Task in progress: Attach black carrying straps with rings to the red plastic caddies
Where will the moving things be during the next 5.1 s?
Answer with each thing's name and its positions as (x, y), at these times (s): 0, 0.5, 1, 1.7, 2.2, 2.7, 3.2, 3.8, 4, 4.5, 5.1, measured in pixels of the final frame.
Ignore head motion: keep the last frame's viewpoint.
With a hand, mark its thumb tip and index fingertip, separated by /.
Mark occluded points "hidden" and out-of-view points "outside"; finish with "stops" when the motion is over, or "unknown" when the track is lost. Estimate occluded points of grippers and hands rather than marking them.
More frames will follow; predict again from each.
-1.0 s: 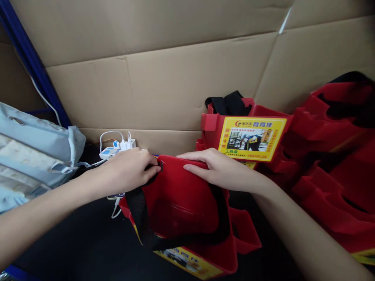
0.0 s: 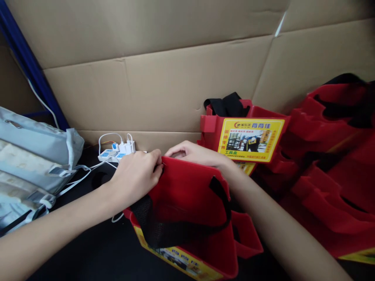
red plastic caddy with yellow label: (186, 212) (184, 214) (183, 214) (184, 214) (191, 227) (192, 234) (185, 238) (180, 228) stops
black strap with metal rings: (154, 232) (150, 233) (149, 228) (169, 217) (190, 207) (191, 197) (181, 201) (168, 152) (175, 153) (181, 156) (174, 151)
left hand: (159, 163)/(154, 165) (160, 164)/(160, 168) (156, 161)/(159, 168) (155, 159)/(162, 163) (160, 166)/(159, 174) (159, 169)/(159, 179) (152, 174)/(150, 179) (155, 153)/(157, 148) (164, 150)/(161, 154) (185, 161)/(186, 152) (171, 155)/(169, 161)
right hand: (171, 162)/(162, 160) (188, 144)/(183, 140) (165, 156)/(163, 159) (168, 163)/(160, 161) (176, 142)/(172, 141) (167, 156)/(164, 159) (169, 147)/(166, 147) (179, 160)/(182, 165) (180, 161)/(183, 162) (189, 155)/(186, 154) (181, 163)/(179, 157)

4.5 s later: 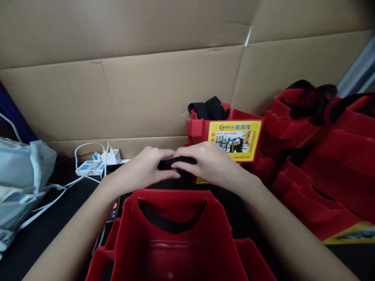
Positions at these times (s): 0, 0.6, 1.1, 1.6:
black strap with metal rings: (170, 164) (162, 158) (153, 173) (157, 151)
left hand: (174, 170)/(174, 159) (159, 163)/(157, 169) (153, 151)/(142, 153) (166, 160)/(166, 159)
right hand: (177, 163)/(174, 160) (170, 171)/(167, 164) (177, 178)/(165, 174) (187, 157)/(168, 143)

